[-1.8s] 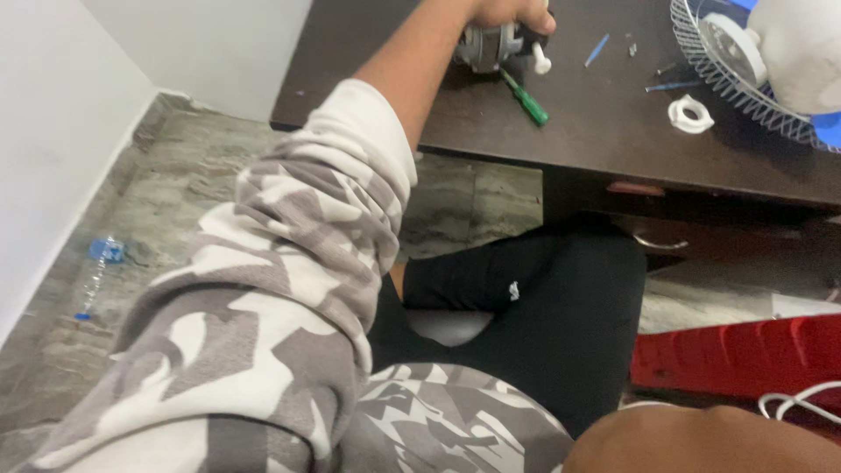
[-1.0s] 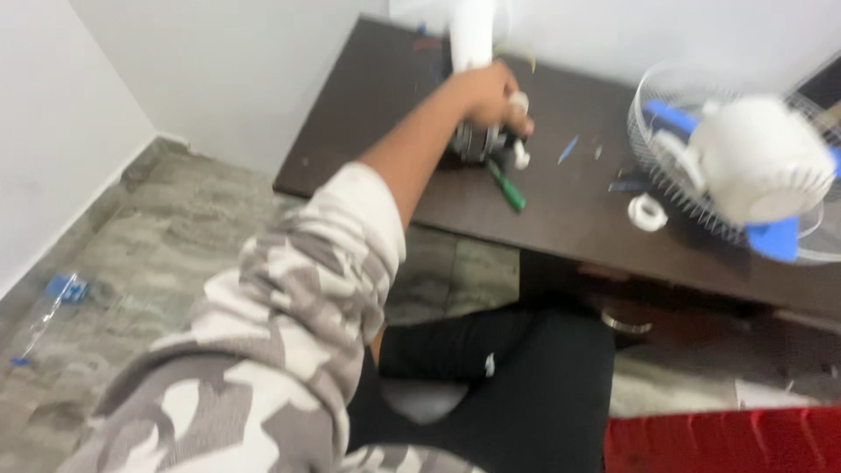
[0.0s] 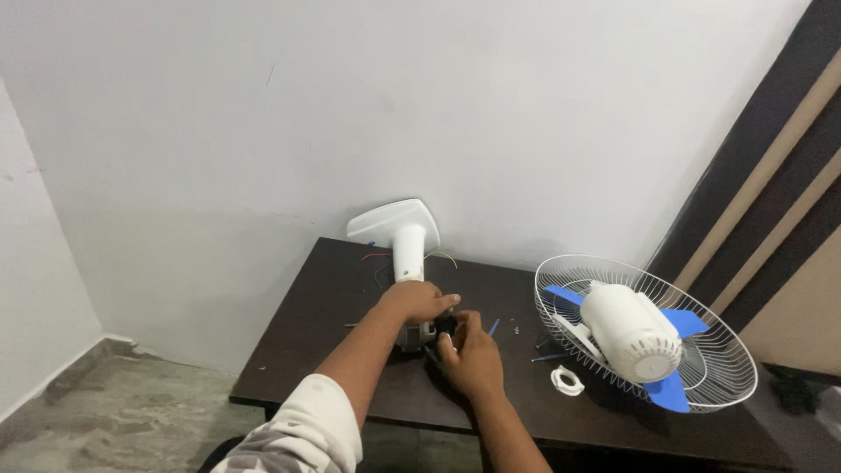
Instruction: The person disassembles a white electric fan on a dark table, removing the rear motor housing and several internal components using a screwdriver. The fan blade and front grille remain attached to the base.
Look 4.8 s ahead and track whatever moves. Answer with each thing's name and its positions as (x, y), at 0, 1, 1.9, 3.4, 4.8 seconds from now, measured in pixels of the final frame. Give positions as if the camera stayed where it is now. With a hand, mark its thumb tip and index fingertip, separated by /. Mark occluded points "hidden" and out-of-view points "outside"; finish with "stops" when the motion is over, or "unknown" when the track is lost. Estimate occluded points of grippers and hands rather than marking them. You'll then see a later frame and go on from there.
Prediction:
left hand: (455, 300)/(437, 308) (446, 307)/(434, 303) (431, 311)/(403, 291) outside outside

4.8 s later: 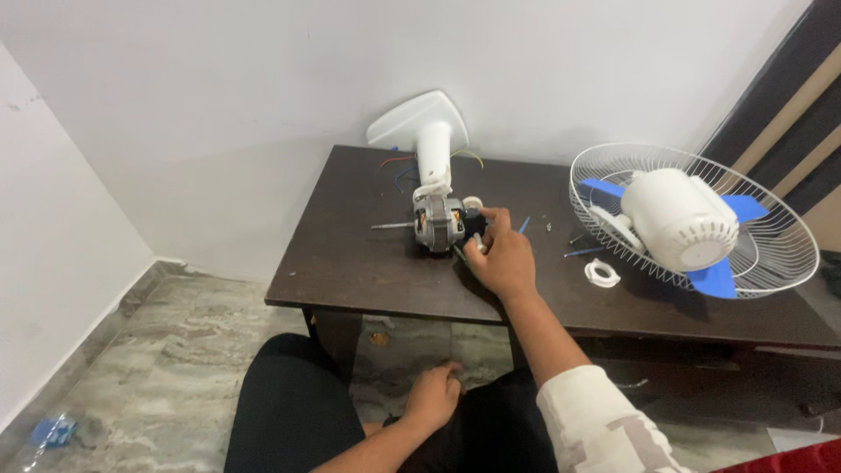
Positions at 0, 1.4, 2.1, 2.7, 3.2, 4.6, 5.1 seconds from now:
left hand: (451, 380)/(459, 368) (487, 324)/(491, 303) (456, 241)/(429, 194) (456, 241)/(427, 195) stops
right hand: (472, 239)/(487, 213) (469, 245)/(482, 214) (470, 242)/(486, 209) (475, 241)/(489, 215) (471, 234)/(487, 227) (462, 240)/(477, 200) (471, 231)/(480, 209)

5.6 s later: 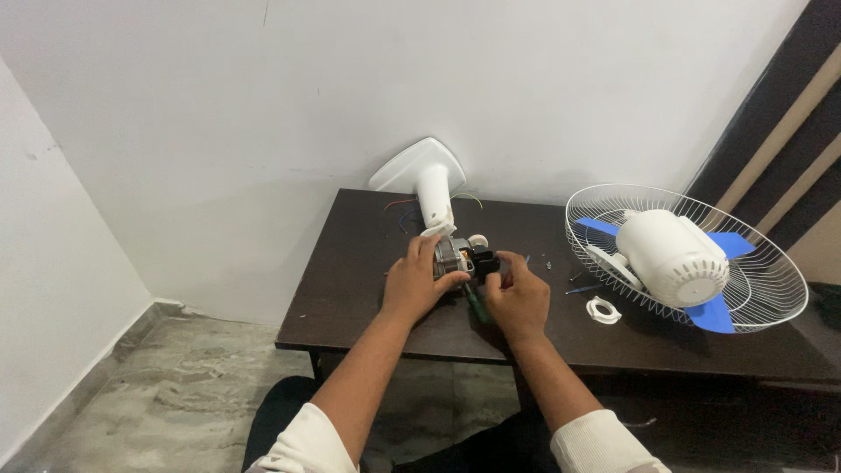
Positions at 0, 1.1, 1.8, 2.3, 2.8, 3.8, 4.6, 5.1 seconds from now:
white oscillation pin with black cover: (493, 267) (523, 263) (537, 258) (522, 267) (543, 264) (566, 265) (582, 280) (586, 286)
right hand: (496, 273)/(499, 256) (556, 249)/(535, 264) (559, 258)/(564, 254) (546, 253)/(553, 249) (563, 256)/(558, 261) (520, 269)/(523, 259) (568, 281)/(565, 276) (577, 284)/(570, 275)

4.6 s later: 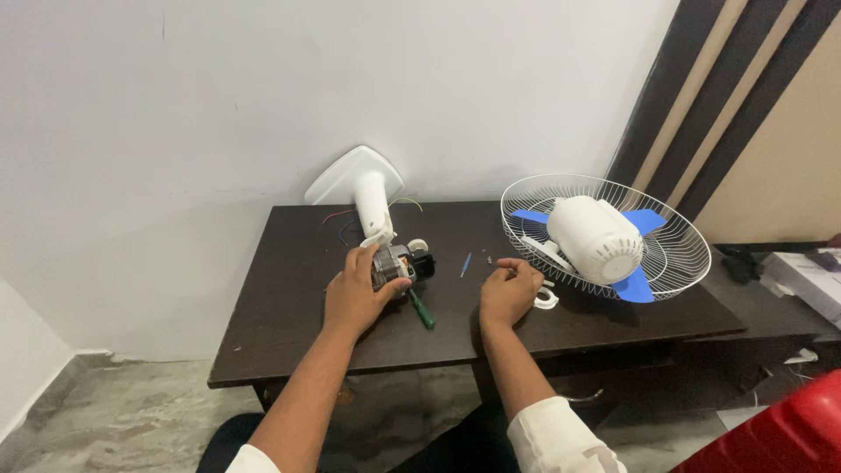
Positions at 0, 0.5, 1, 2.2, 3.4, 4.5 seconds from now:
white fan stand with exposed motor: (374, 214) (372, 214) (371, 215) (372, 211) (397, 207) (402, 230)
left hand: (408, 284)/(372, 247) (408, 283)/(373, 247) (408, 285)/(372, 249) (389, 253)/(380, 250) (409, 229)/(387, 223) (388, 267)/(346, 237)
right hand: (505, 273)/(501, 268) (513, 275)/(506, 267) (511, 270)/(514, 255) (404, 288)/(416, 248) (385, 329)/(409, 284) (419, 281)/(416, 291)

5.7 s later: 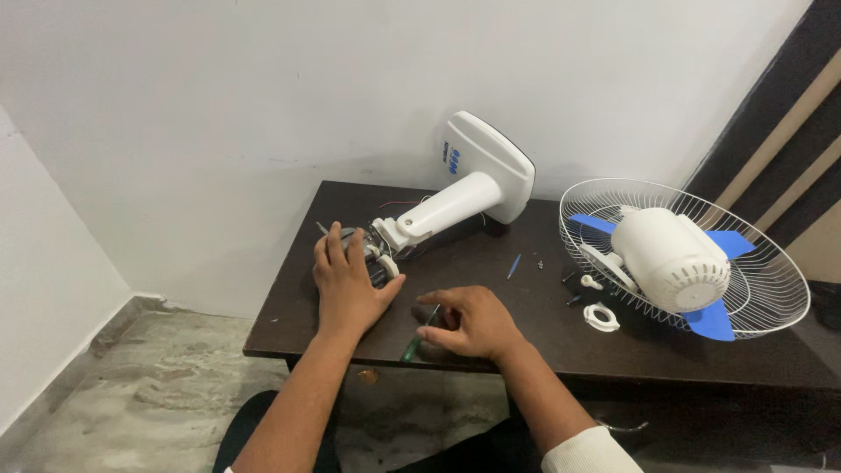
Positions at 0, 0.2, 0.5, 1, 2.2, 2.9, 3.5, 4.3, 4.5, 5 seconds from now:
white fan stand with exposed motor: (436, 214) (436, 211) (437, 211) (441, 217) (442, 217) (442, 213) (428, 212) (430, 228) (433, 234) (446, 243)
green screwdriver: (420, 336) (415, 340) (418, 336) (423, 291) (408, 257) (434, 253) (433, 253) (422, 259) (423, 261) (397, 271)
left hand: (400, 281)/(355, 232) (392, 277)/(368, 228) (384, 275)/(376, 242) (379, 275)/(373, 243) (391, 277)/(350, 219) (379, 271)/(346, 219) (357, 262)/(323, 217) (343, 268)/(314, 217) (341, 266)/(316, 214) (343, 272)/(326, 214)
right hand: (423, 334)/(421, 301) (415, 342)/(410, 312) (421, 331)/(411, 326) (437, 303)/(427, 283) (418, 264)/(418, 257) (443, 258)/(438, 255) (445, 259)/(439, 256) (435, 262)/(428, 261) (434, 263)/(428, 264) (413, 276)/(407, 268)

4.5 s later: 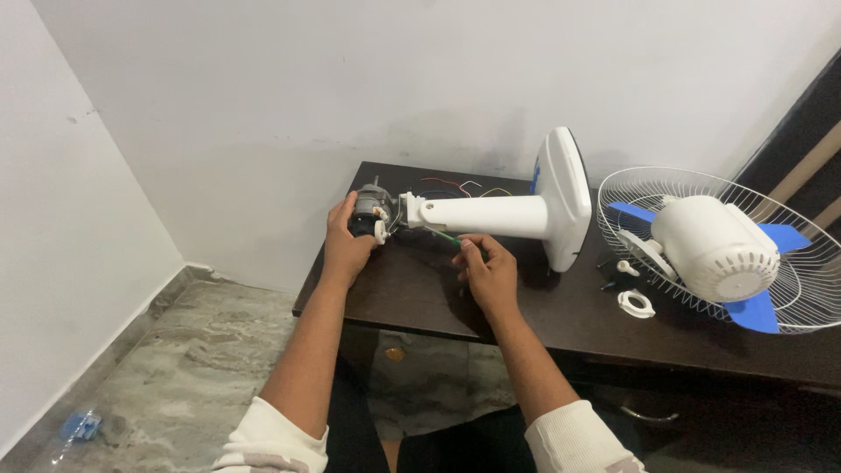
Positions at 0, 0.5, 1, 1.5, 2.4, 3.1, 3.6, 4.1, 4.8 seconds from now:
white fan stand with exposed motor: (465, 214) (477, 224) (481, 232) (483, 231) (482, 237) (481, 236) (486, 238) stops
green screwdriver: (453, 240) (428, 248) (422, 248) stops
left hand: (376, 241)/(354, 191) (377, 247)/(363, 191) (388, 244)/(366, 191) (387, 235)/(368, 197) (385, 229)/(366, 197) (388, 219)/(368, 197) stops
right hand: (465, 241)/(459, 242) (443, 252)/(438, 245) (435, 256)/(435, 243) (434, 255)/(433, 242) (432, 258)/(432, 242) (430, 249)/(426, 248) (437, 266)/(427, 243) (424, 255)/(425, 246) (428, 249)/(431, 245)

